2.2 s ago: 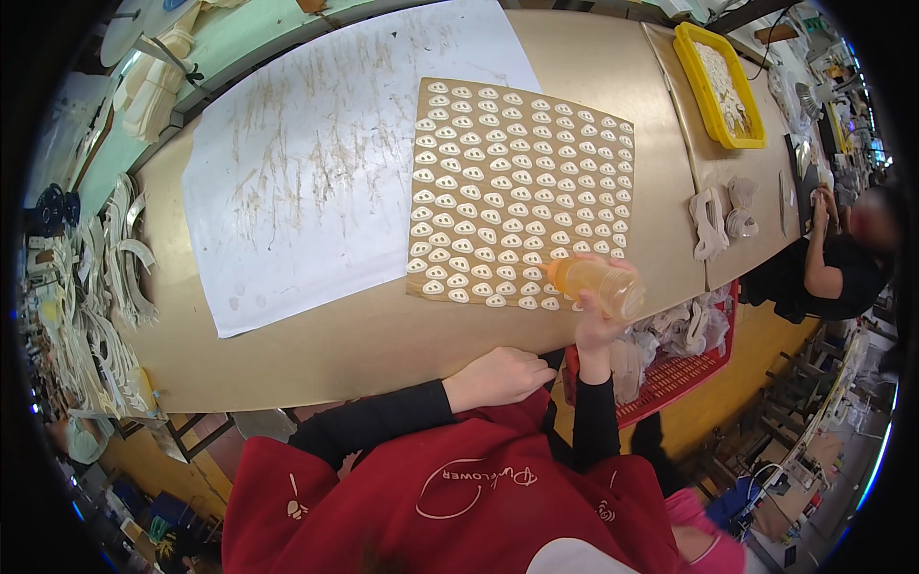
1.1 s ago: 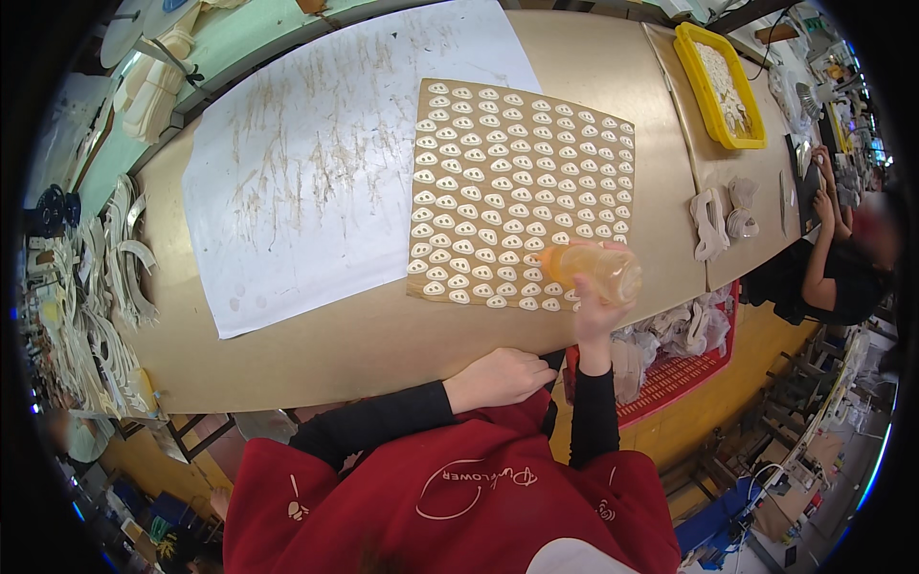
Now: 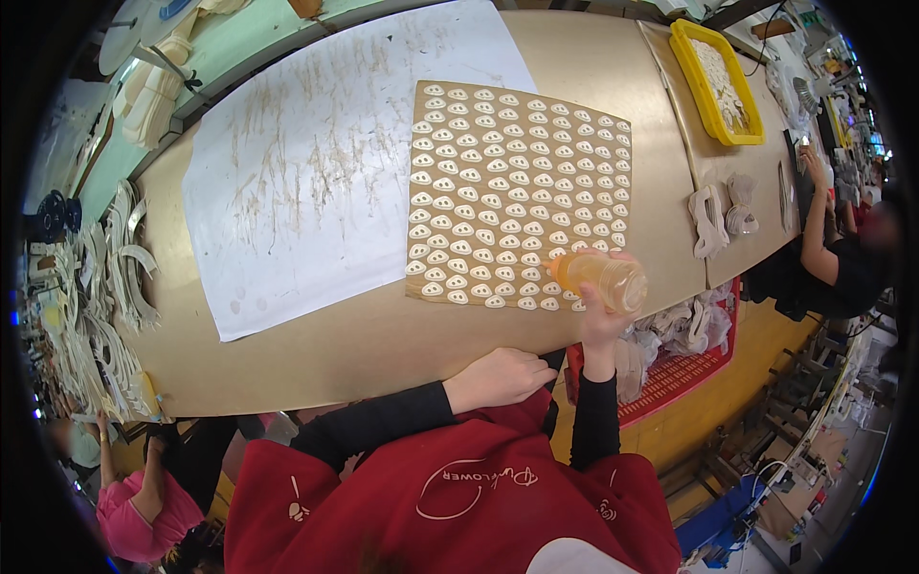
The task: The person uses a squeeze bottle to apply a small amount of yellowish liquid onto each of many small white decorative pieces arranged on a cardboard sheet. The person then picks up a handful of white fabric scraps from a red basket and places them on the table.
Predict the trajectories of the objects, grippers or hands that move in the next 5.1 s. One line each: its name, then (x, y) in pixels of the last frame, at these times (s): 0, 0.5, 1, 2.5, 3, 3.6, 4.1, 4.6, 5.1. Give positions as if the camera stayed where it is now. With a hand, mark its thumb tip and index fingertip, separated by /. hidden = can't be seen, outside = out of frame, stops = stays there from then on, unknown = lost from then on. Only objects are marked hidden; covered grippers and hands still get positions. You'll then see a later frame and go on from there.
clear squeeze bottle with orange nozzle: (597, 277) (593, 273) (593, 282) (537, 292) (524, 301) (522, 298) (516, 292) (520, 298) (528, 300)
right hand: (578, 279)/(614, 252) (572, 276)/(610, 248) (570, 284)/(610, 256) (501, 314)/(540, 264) (496, 318)/(530, 288) (495, 312)/(524, 281) (490, 306)/(519, 276) (494, 308)/(523, 281) (498, 313)/(532, 283)

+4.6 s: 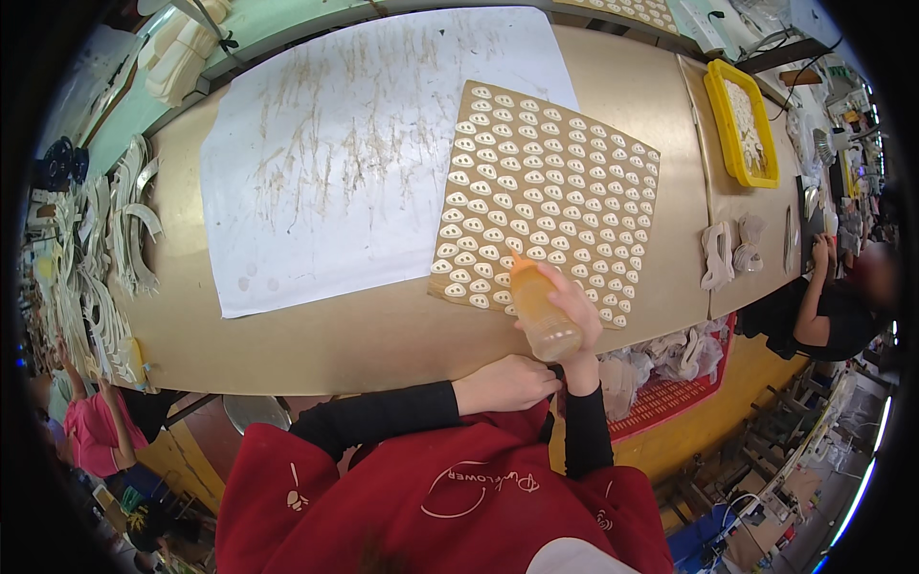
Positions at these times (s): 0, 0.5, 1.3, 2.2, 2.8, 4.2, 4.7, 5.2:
clear squeeze bottle with orange nozzle: (541, 309) (549, 312) (538, 301) (553, 310) (583, 290) stops
right hand: (513, 316)/(548, 292) (517, 321)/(557, 296) (505, 313)/(546, 283) (520, 315)/(563, 293) (549, 306)/(603, 273) (554, 297)/(603, 262) stops

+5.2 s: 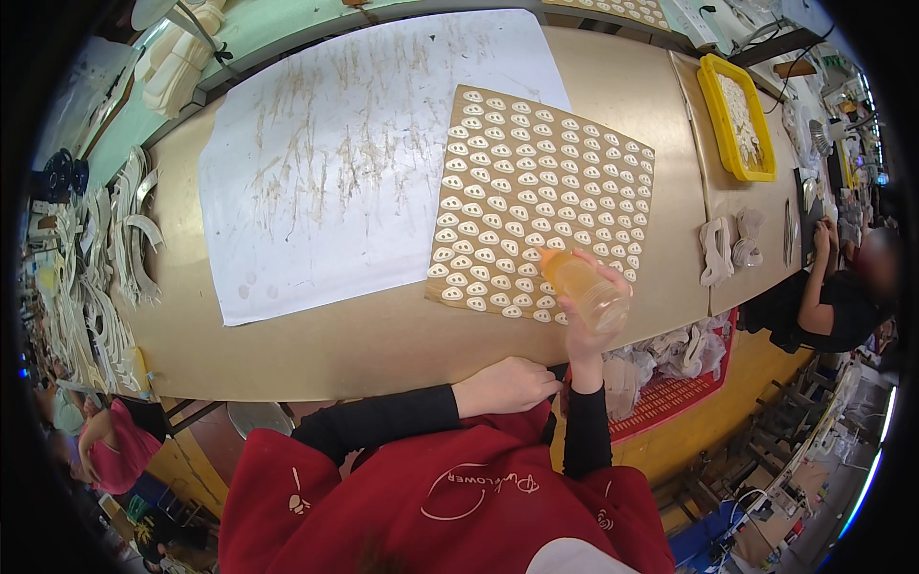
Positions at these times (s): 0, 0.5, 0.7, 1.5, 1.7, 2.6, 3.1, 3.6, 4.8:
clear squeeze bottle with orange nozzle: (583, 286) (589, 288) (588, 286) (590, 267) (595, 270) (588, 261) (589, 257) (586, 260) (590, 266)
right hand: (551, 298)/(599, 263) (560, 295)/(606, 266) (558, 295)/(605, 265) (564, 274)/(608, 246) (573, 271)/(611, 246) (560, 269)/(599, 240) (565, 264)/(601, 236) (562, 264)/(592, 236) (561, 272)/(598, 242)

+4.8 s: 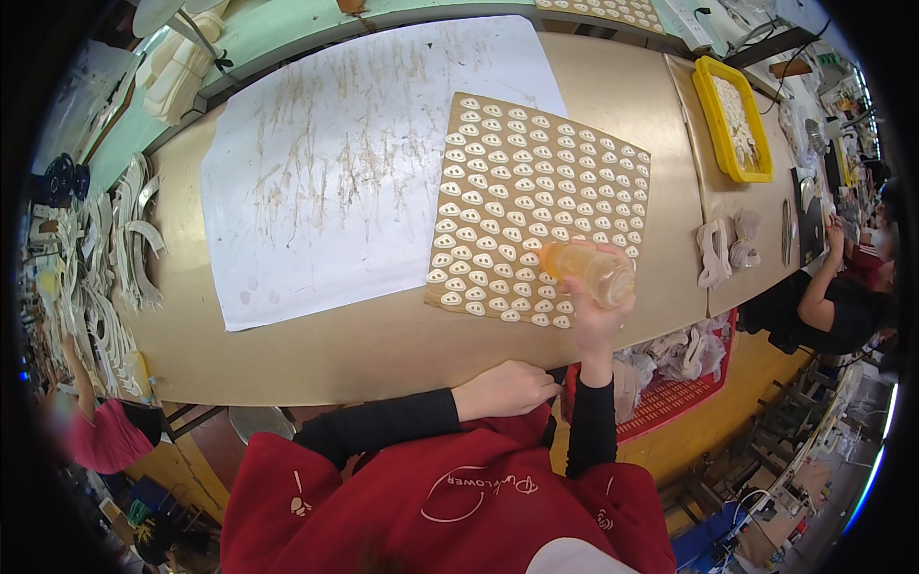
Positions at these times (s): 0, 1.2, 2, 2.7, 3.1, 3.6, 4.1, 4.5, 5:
clear squeeze bottle with orange nozzle: (587, 270) (578, 269) (574, 274) (564, 251) (568, 244) (577, 247) (579, 255) (578, 257) (571, 261)
right hand: (559, 277)/(595, 246) (547, 279)/(591, 244) (541, 282)/(582, 247) (535, 257)/(569, 224) (544, 251)/(577, 220) (551, 255)/(586, 224) (557, 260)/(587, 230) (554, 263)/(586, 233) (548, 269)/(583, 237)

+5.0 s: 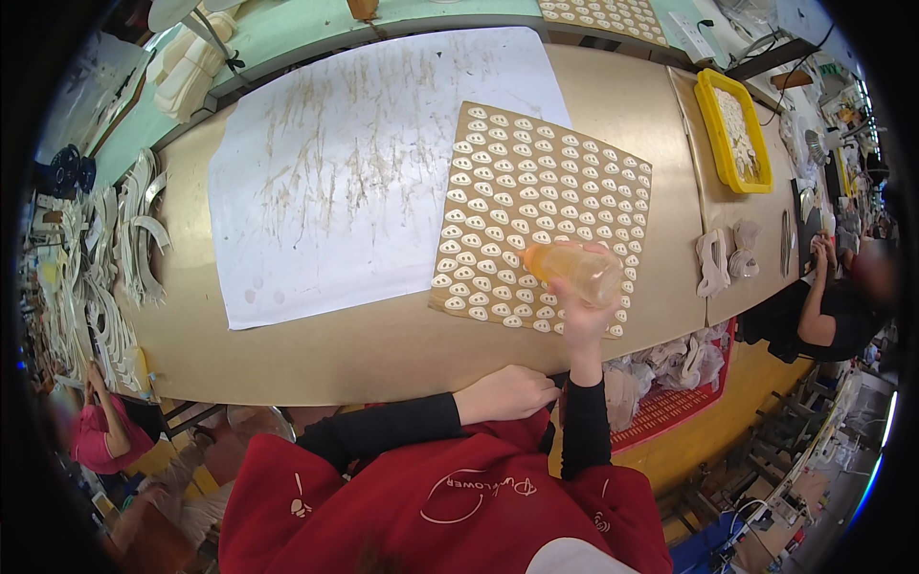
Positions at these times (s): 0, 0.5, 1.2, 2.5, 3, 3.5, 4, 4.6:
clear squeeze bottle with orange nozzle: (573, 268) (573, 262) (553, 261) (554, 259) (559, 250) (563, 259) (562, 271) (544, 274)
left hand: (549, 401)/(552, 395) (547, 400)/(547, 397) (547, 399)/(544, 397) (545, 401)/(548, 397) (473, 368)/(481, 349) (452, 330)/(427, 285) stops
right hand: (550, 276)/(585, 245) (562, 269)/(592, 239) (525, 271)/(558, 235) (532, 268)/(567, 233) (546, 257)/(572, 227) (548, 267)/(577, 234) (541, 281)/(573, 247) (516, 287)/(555, 246)

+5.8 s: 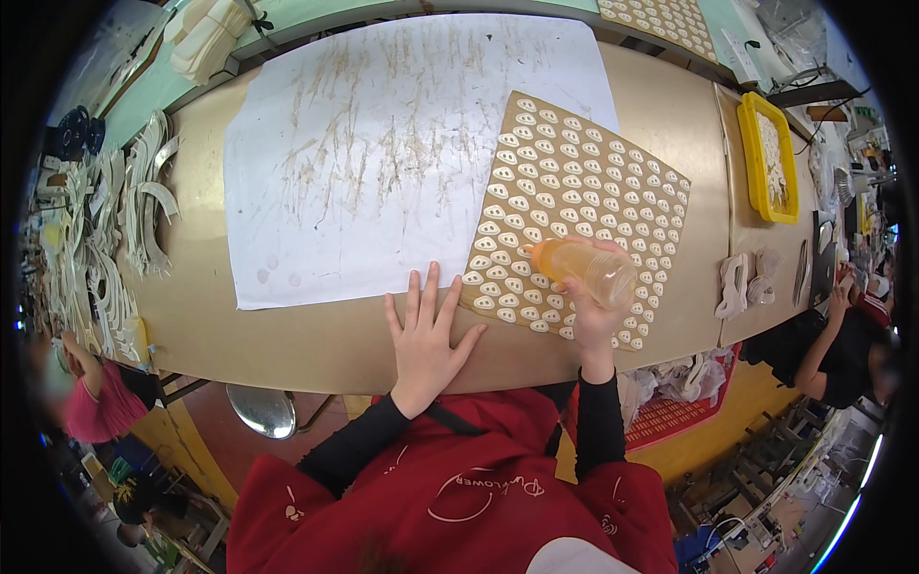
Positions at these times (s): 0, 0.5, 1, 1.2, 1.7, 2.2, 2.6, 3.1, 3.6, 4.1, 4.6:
clear squeeze bottle with orange nozzle: (584, 268) (581, 268) (565, 269) (565, 269) (570, 271) (584, 265) (650, 257) (716, 301) (695, 291) (684, 289) (680, 287)
right hand: (558, 277)/(594, 241) (555, 282)/(592, 243) (535, 282)/(572, 240) (536, 281)/(574, 240) (538, 282)/(574, 244) (557, 271)/(591, 239) (675, 268)/(657, 242) (737, 322)/(723, 283) (713, 304)/(702, 281) (700, 302)/(688, 278) (697, 299)/(686, 274)

